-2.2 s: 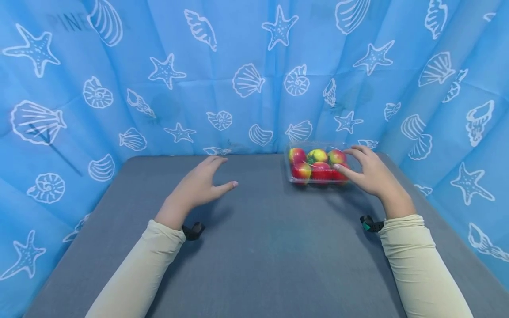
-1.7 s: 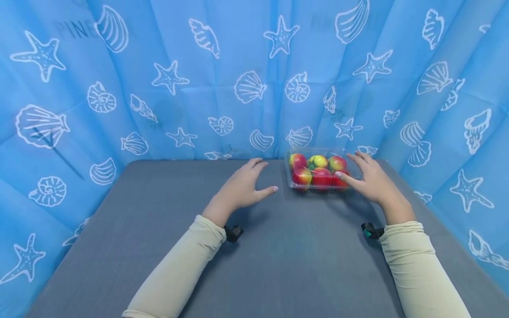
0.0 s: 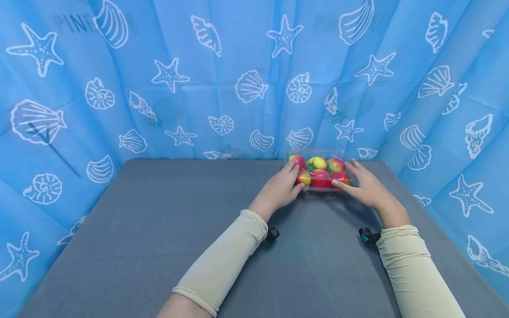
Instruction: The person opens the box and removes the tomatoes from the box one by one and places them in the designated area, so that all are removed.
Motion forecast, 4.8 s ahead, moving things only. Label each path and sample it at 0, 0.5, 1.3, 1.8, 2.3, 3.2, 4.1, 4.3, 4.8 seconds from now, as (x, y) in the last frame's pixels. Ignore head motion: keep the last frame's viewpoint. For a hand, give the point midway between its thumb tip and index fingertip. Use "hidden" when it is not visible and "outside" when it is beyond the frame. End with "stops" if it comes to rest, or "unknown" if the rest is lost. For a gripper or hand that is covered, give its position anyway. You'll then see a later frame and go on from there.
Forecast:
clear plastic clamshell box: (319, 172) (303, 173) (256, 187) (245, 192) stops
left hand: (307, 177) (289, 179) (236, 199) (225, 205) (224, 204) (210, 171) (213, 177) stops
right hand: (345, 172) (330, 176) (289, 194) (279, 199) (280, 199) (294, 170) (286, 173) stops

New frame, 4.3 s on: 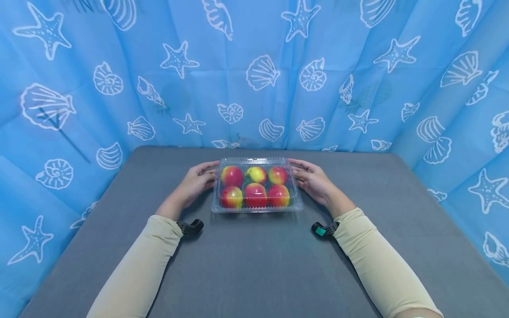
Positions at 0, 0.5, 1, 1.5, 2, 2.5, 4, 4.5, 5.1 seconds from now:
left hand: (222, 169) (221, 169) (222, 171) (222, 172) (222, 172) (222, 172) (222, 178) stops

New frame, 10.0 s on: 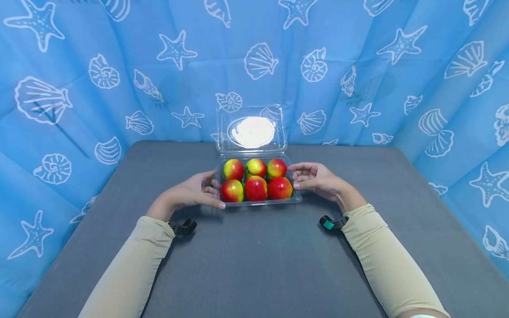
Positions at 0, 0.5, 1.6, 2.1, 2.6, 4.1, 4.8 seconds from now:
clear plastic clamshell box: (255, 175) (257, 179) (258, 191) stops
red and yellow tomato: (277, 169) (277, 169) (277, 169) (277, 169) (277, 169) (286, 198) (286, 198)
left hand: (225, 185) (225, 185) (226, 197) (238, 185) (245, 189) (242, 197) unknown
right hand: (297, 177) (302, 185) (299, 172) (299, 171) (301, 167) (288, 187) (286, 190)

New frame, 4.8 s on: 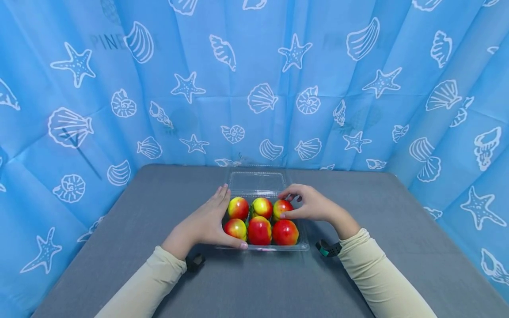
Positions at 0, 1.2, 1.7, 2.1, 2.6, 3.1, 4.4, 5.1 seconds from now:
red and yellow tomato: (282, 209) (287, 202) (294, 194) (301, 187) (308, 186) (314, 186) (317, 190) (317, 190)
right hand: (284, 208) (294, 198) (303, 189) (312, 183) (320, 182) (326, 183) (329, 187) (330, 187)

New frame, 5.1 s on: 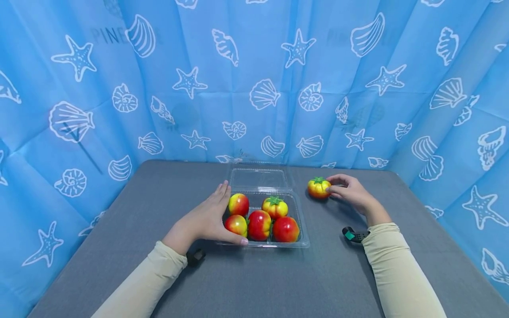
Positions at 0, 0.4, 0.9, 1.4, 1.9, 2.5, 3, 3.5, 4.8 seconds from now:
right hand: (331, 185) (334, 182) (334, 172) (319, 170) (303, 182) (292, 195) (288, 201) (284, 205) (281, 205)

